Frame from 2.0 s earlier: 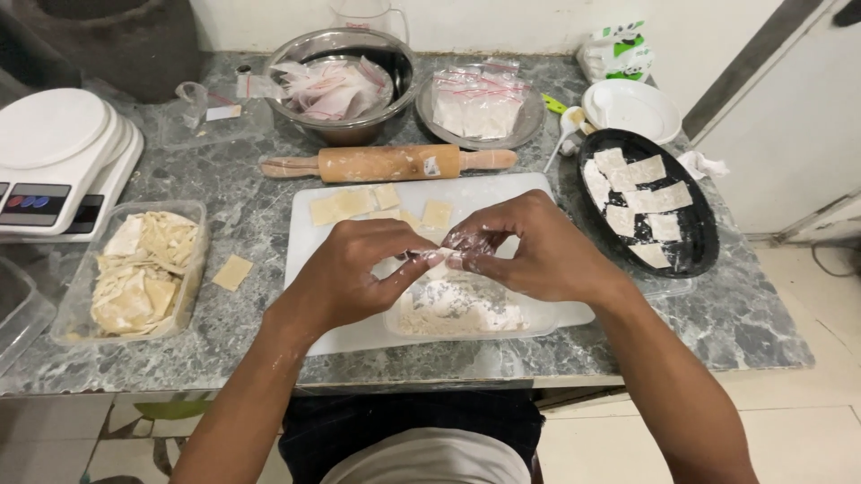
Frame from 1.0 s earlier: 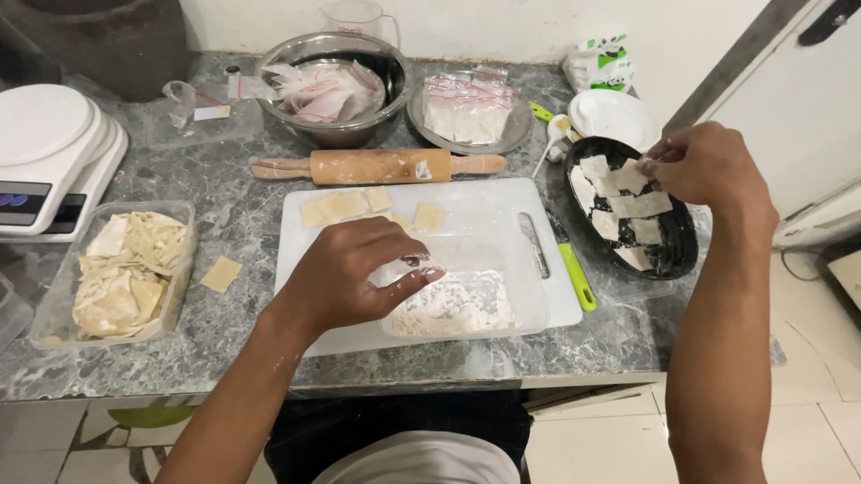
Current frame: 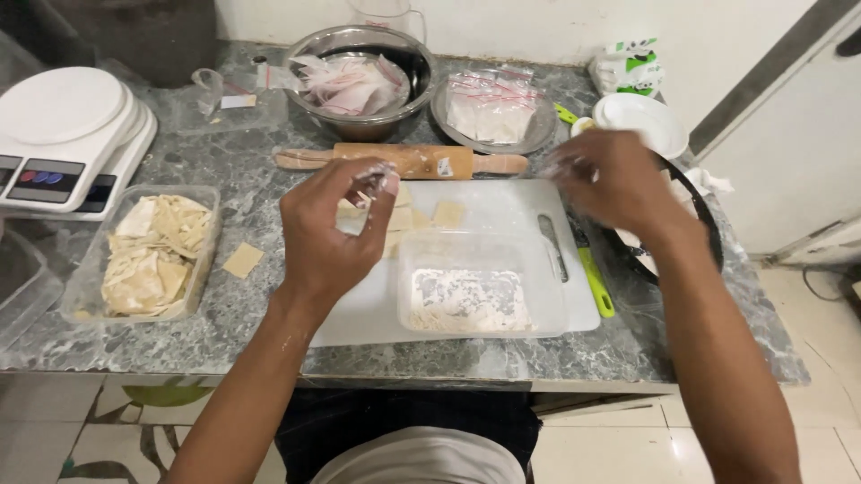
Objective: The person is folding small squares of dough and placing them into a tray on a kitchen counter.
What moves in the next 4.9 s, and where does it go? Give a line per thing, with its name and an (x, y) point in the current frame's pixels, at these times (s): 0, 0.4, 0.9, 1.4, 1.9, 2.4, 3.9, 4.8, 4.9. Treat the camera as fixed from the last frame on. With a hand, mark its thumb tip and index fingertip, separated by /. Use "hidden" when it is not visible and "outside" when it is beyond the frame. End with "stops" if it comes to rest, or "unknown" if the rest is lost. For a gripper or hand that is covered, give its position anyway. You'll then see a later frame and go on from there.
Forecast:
small dough square: (448, 214) (448, 214) (442, 215) (453, 205) (466, 253) (446, 287) (449, 288) (452, 293) (456, 279)
left hand: (395, 184)/(391, 175) (377, 176)/(368, 163) (389, 187)/(382, 181) (397, 190)/(390, 187) (404, 191)/(397, 190) (434, 176)/(426, 165) (424, 226)/(429, 200) stops
right hand: (562, 175)/(549, 160) (459, 216)/(452, 192) (454, 218)/(452, 196) (466, 203)/(459, 193) (483, 244)/(466, 237) (456, 284)/(450, 276) (461, 286)/(447, 283) (472, 297)/(452, 297) (472, 278)/(451, 275)

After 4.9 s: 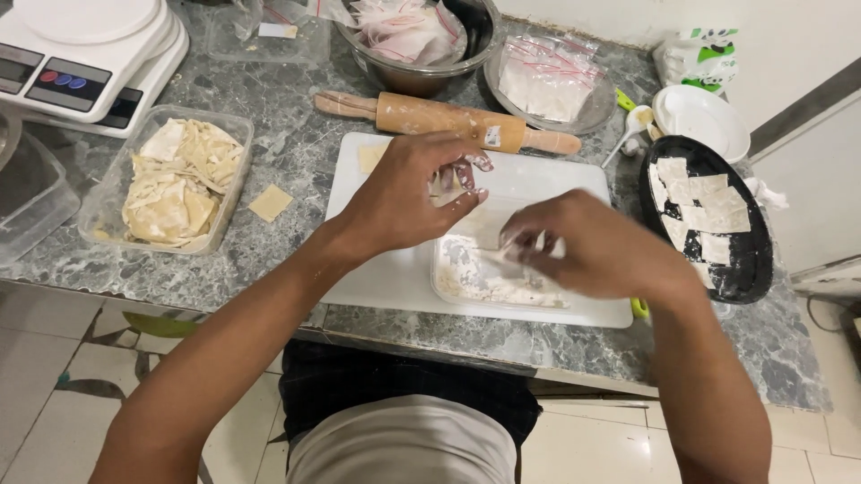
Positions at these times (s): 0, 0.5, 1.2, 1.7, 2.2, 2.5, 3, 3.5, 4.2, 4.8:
small dough square: (504, 253) (507, 223) (499, 232) (494, 237) (501, 229) (509, 223) (504, 224) (515, 217) (511, 226) (510, 214)
left hand: (478, 189)/(494, 168) (494, 224)/(505, 203) (500, 217)/(514, 187) (490, 210)/(511, 137) (493, 220)/(516, 151) (487, 229)/(523, 155) (493, 213)/(515, 146) (493, 226)/(514, 131) (508, 224)/(511, 115) (503, 231)/(514, 122)
right hand: (520, 255)/(496, 248) (524, 225)/(509, 214) (523, 236)/(500, 227) (520, 238)/(501, 231) (515, 237)/(505, 225) (519, 229)/(509, 222) (511, 239)/(511, 225) (512, 228)/(512, 213) (514, 222)/(508, 215) (510, 222)/(517, 215)

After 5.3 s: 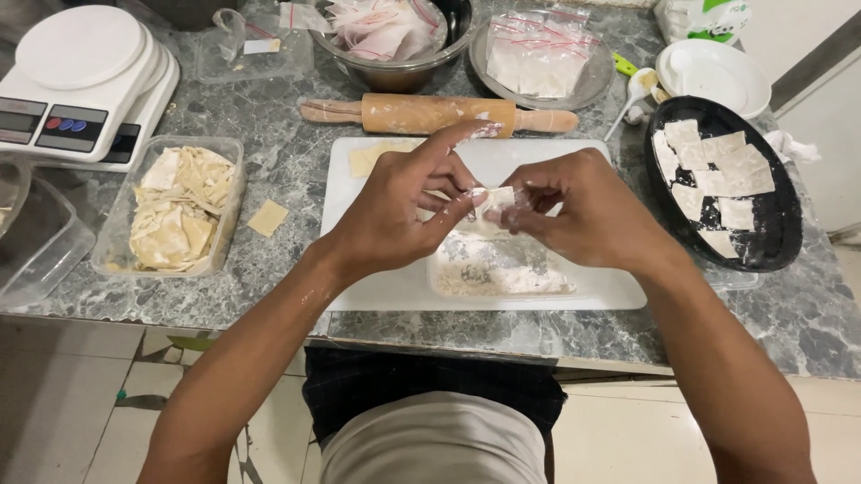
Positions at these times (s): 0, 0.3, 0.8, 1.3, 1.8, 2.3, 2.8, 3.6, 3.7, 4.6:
small dough square: (492, 207) (496, 213) (501, 206) (492, 211) (505, 209) (502, 211) (504, 192) stops
left hand: (483, 201)/(486, 122) (485, 217)/(485, 121) (490, 216)/(499, 192) (483, 217)/(495, 148) (489, 232)/(499, 152) (493, 207)/(493, 199) (486, 210)/(497, 147) (481, 217)/(482, 132) (475, 214)/(478, 127) (471, 202)/(475, 119)
right hand: (492, 221)/(517, 225) (496, 228)/(505, 210) (504, 216)/(499, 206) (504, 213)/(484, 200) (528, 215)/(511, 203) (506, 233)/(505, 211) (510, 187)/(507, 177) (509, 203)/(498, 148) (513, 190)/(497, 147) (517, 196)/(492, 189)

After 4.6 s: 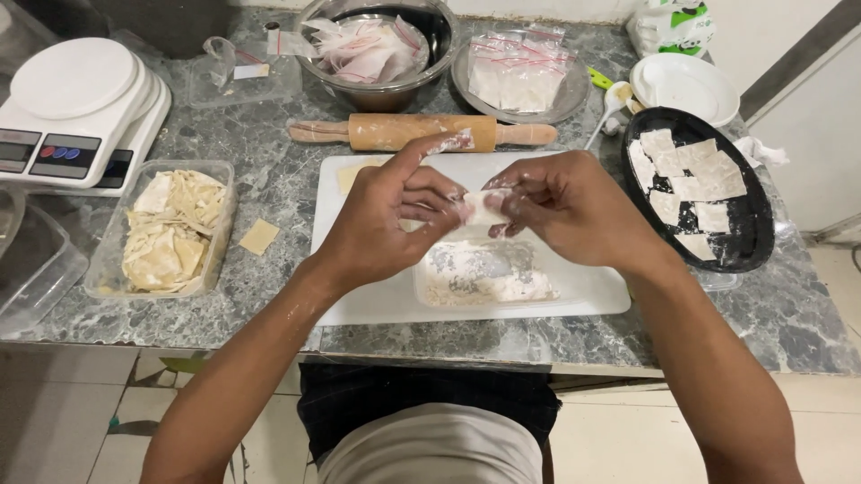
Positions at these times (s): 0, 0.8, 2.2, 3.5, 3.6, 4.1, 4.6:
small dough square: (483, 207) (473, 195) (479, 225) (684, 119) (684, 121) (683, 157) (683, 157)
left hand: (453, 215)/(453, 137) (449, 200)/(444, 129) (463, 227)/(474, 170) (468, 203)/(465, 186) (468, 203)/(463, 185) (460, 193)/(458, 172) (389, 137)/(379, 97)
right hand: (496, 208)/(472, 202) (515, 234)/(497, 228) (481, 232)/(477, 212) (711, 118)/(709, 118) (718, 125)/(711, 125) (696, 98)/(712, 89) (468, 182)/(460, 169)

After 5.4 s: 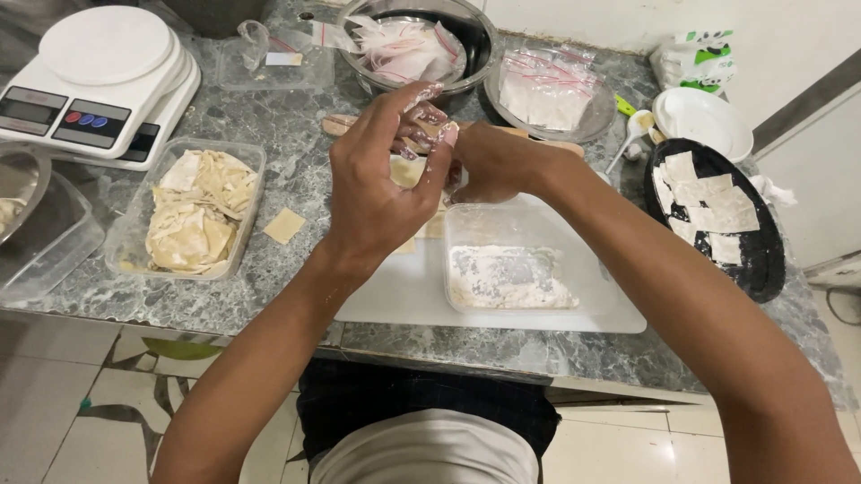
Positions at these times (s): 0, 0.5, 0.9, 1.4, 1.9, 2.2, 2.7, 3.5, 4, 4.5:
pale yellow dough square: (445, 200) (445, 200) (451, 188) (531, 215) (532, 272) (522, 283) (492, 296) (520, 284) (537, 277) (516, 282)
clear plastic flour container: (518, 259) (518, 259) (518, 259) (518, 259) (509, 276) stops
left hand: (446, 138)/(427, 84) (448, 139)/(432, 88) (450, 137)/(430, 91) (495, 199)/(491, 162) (477, 225)/(482, 210) (479, 228)/(483, 217) (482, 226)/(480, 218) (482, 217)/(482, 207) (484, 218)/(487, 213) (477, 218)/(483, 214)
right hand: (454, 198)/(461, 189) (439, 198)/(421, 169) (451, 185)/(470, 176) (531, 220)/(521, 213) (545, 269)/(544, 268) (531, 282)/(525, 283) (497, 289)/(490, 287) (482, 265)/(469, 270) (568, 258)/(565, 257) (534, 280)/(533, 275)

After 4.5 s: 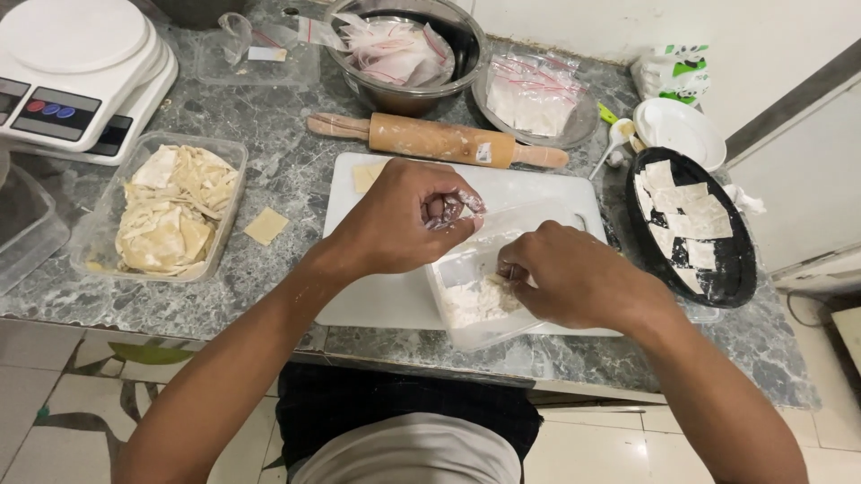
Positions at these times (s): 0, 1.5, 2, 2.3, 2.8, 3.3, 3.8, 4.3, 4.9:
pale yellow dough square: (502, 288) (478, 296) (480, 290) (476, 291) (490, 275) (495, 280) (487, 293) (477, 295) hidden
right hand: (520, 286)/(519, 281) (497, 309)/(485, 292) (508, 263)/(491, 258) (498, 305)/(483, 290) (501, 264)/(487, 259) (500, 283)/(491, 276) (491, 293)/(486, 280) (481, 290)/(475, 276) (491, 296)/(494, 286)

